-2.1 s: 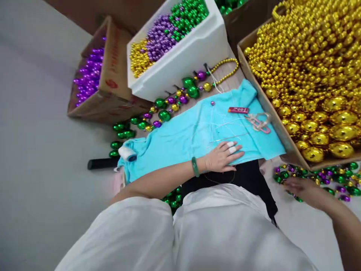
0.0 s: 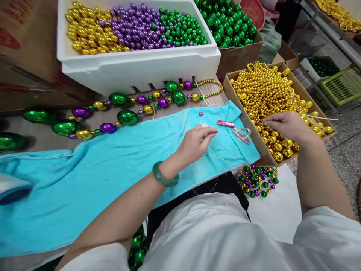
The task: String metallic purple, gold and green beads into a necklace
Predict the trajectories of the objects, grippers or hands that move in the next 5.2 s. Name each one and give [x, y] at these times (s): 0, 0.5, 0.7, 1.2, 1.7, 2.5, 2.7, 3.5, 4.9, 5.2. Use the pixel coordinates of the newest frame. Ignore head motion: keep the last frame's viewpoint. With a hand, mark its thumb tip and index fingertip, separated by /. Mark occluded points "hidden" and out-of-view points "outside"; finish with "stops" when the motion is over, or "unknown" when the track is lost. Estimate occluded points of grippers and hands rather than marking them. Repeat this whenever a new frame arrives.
length of thin white thread: [226, 139] [268, 104] [247, 107] [203, 137] [200, 147] [198, 149] [195, 149] [208, 146] [206, 139] [199, 139]
left hand: [215, 135]/[220, 134] [262, 105]/[258, 111] [230, 103]/[229, 108] [159, 127]/[155, 130] [163, 156]/[164, 157] [164, 154]/[168, 154] [166, 154]/[169, 154] [199, 180]/[202, 186] [201, 115]/[204, 112] [194, 111]/[197, 105]
right hand: [265, 124]/[262, 125] [302, 86]/[298, 89] [297, 103]/[298, 105] [274, 121]/[275, 122] [243, 131]/[242, 135] [213, 167]/[210, 161] [206, 164]/[207, 164] [249, 163]/[247, 159] [224, 123]/[226, 124] [219, 125]/[220, 125]

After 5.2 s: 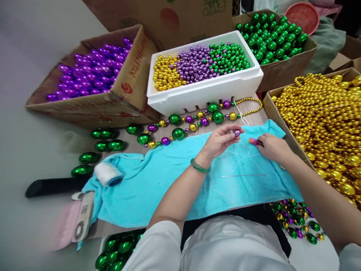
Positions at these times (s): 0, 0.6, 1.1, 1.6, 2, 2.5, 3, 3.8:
small purple bead: [237, 133] [226, 136] [220, 133] [218, 133] [211, 136] hidden hidden hidden
length of thin white thread: [237, 160] [232, 163] [231, 163] [231, 163] [227, 160] [244, 166] [258, 168] [261, 162]
pink lighter: [257, 142] [252, 142] [253, 142] [252, 142] [250, 140] [253, 138] stops
left hand: [236, 135]/[239, 128] [224, 136]/[227, 129] [216, 132]/[222, 128] [215, 131]/[221, 129] [220, 136]/[218, 131] [252, 154]/[245, 142] [232, 163]/[230, 155] [248, 156]/[251, 155]
right hand: [258, 144]/[259, 144] [253, 144]/[255, 143] [253, 144]/[255, 143] [253, 144]/[255, 144] [252, 141]/[253, 140] [242, 155]/[239, 155] [350, 188]/[336, 184] [326, 141]/[319, 141]

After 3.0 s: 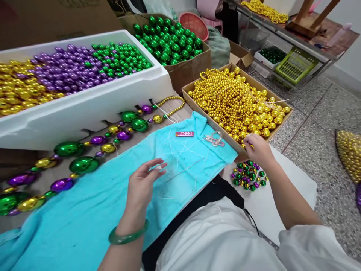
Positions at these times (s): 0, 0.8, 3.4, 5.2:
length of thin white thread: [189, 160] [194, 153] [146, 163] [37, 163]
left hand: [163, 167]/[161, 161] [180, 153]/[185, 151] outside unknown
right hand: [246, 142]/[242, 143] [227, 117]/[226, 119] [208, 113]/[208, 112] [144, 144]/[147, 141]

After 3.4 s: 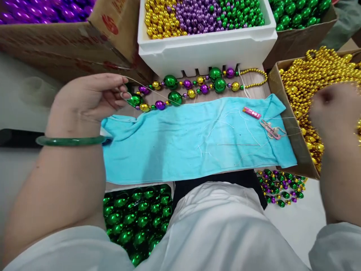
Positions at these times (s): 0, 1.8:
length of thin white thread: [226, 117] [167, 76]
left hand: [127, 82]/[124, 83] outside
right hand: [307, 99]/[305, 97] [220, 100]/[220, 99]

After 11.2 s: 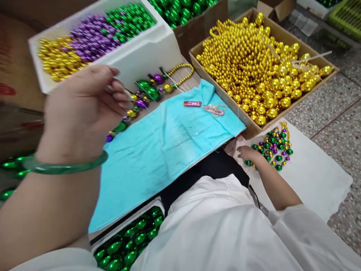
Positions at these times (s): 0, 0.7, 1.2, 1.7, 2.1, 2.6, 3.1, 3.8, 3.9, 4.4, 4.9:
length of thin white thread: hidden [68, 50] [112, 73] [195, 110] [166, 114] [159, 115] [148, 127] [133, 143] [130, 140] [125, 140] [126, 144]
long beading needle: [189, 139] [189, 139] [189, 139] [202, 135] [158, 131] [143, 143] [134, 140] [141, 150] stops
left hand: [116, 72]/[122, 80] [7, 76]/[18, 77] [96, 88]/[104, 88] [195, 140]/[199, 140] [152, 134]/[158, 129] [134, 154]/[141, 150] [126, 152]/[131, 140] [132, 154]/[142, 146] [135, 154]/[142, 144] stops
right hand: [237, 156]/[239, 154] [125, 19]/[124, 17] [127, 49]/[129, 46] [170, 75]/[176, 73] [167, 116]/[174, 117] [144, 78]/[156, 83] unknown

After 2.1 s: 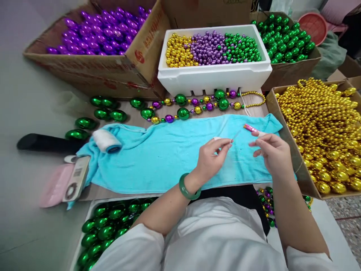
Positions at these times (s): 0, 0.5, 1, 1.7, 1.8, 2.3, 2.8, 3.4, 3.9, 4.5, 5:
length of thin white thread: [254, 137] [255, 139] [238, 142] [215, 146] [214, 143] [213, 141] [211, 144] [212, 145] [214, 149] [217, 148] [238, 146]
long beading needle: [230, 142] [205, 142] [205, 138] [207, 150] [208, 151] [208, 150] [209, 149] [210, 149] [200, 145] [205, 147] [208, 147]
left hand: [232, 146]/[234, 143] [198, 149]/[203, 148] [200, 147]/[206, 138] [207, 153]/[212, 148] [208, 154]/[213, 147] [208, 151]/[214, 145] [208, 152]/[213, 146] [209, 153]/[214, 147] [200, 147]/[205, 142] [204, 150]/[209, 145] [208, 151]/[213, 147]
right hand: [256, 140]/[258, 143] [282, 116]/[274, 117] unknown

